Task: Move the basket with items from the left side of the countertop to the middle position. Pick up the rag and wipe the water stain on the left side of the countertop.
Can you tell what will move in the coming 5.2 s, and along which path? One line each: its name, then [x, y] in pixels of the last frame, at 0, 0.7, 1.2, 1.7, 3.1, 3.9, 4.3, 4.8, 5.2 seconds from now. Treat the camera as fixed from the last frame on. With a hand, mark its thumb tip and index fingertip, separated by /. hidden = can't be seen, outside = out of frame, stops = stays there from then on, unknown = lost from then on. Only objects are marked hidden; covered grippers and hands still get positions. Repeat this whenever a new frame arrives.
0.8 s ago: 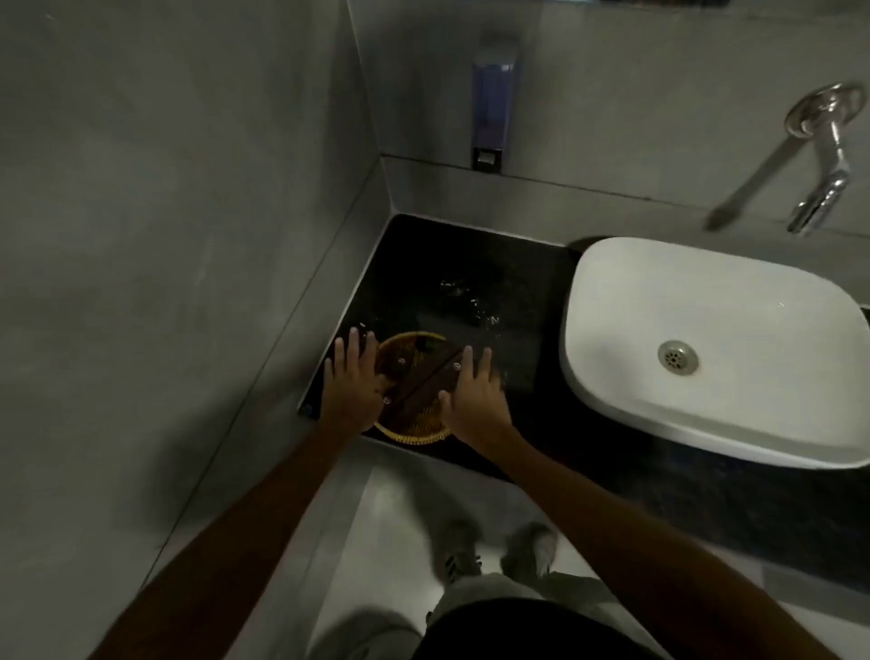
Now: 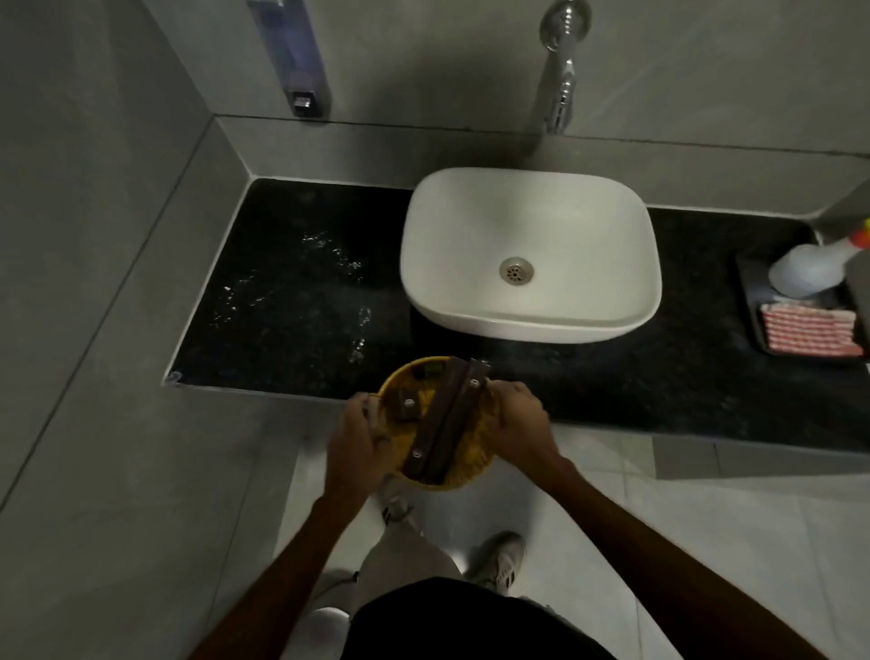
round wicker basket with brown boxes: [436, 422] [489, 405] stops
red and white checked rag: [810, 331] [810, 331] [846, 322] [849, 309] [372, 344] [314, 222] [257, 255] [259, 246] [235, 274]
left hand: [384, 433]/[379, 405] [542, 383]/[533, 341] [759, 352]/[738, 311] [802, 314]/[776, 304] [319, 334]/[316, 311] [321, 332]/[318, 310] [306, 309]/[292, 285] [298, 250]/[268, 232] [262, 269]/[225, 270]
right hand: [477, 414]/[478, 403] [614, 377]/[641, 359] [821, 335]/outside [827, 305]/[813, 309] [364, 324]/[409, 334] [290, 245]/[313, 219] [271, 254]/[278, 229] [330, 282]/[353, 257] [327, 281]/[351, 256]

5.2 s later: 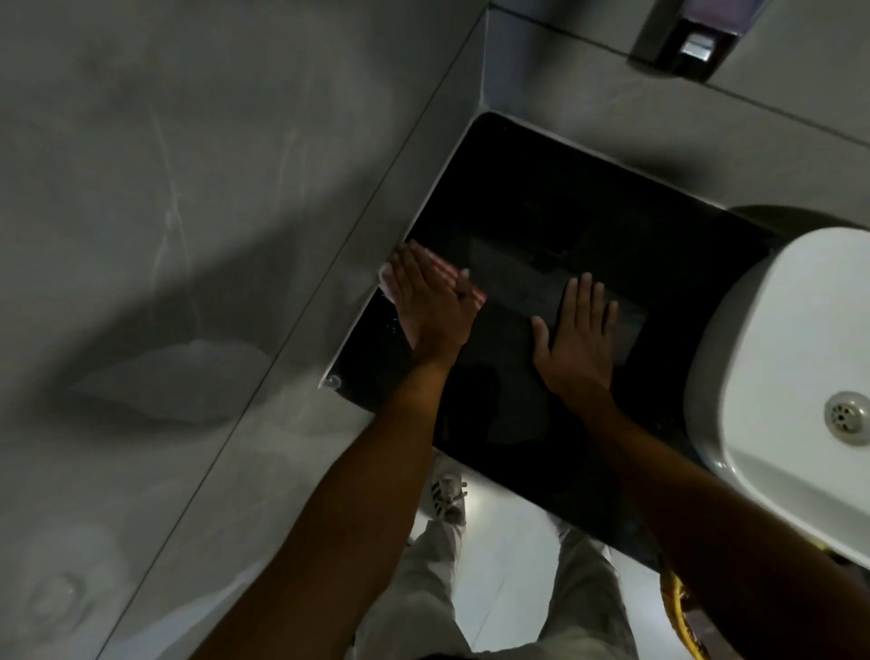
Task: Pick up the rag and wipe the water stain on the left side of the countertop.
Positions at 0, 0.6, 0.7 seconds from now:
red and white checked rag: [431, 282] [369, 416] [368, 430]
left hand: [460, 274]/[409, 254] [399, 420]/[344, 394] [390, 451]/[351, 429]
right hand: [541, 319]/[580, 287] [525, 347]/[558, 311] [520, 372]/[544, 336]

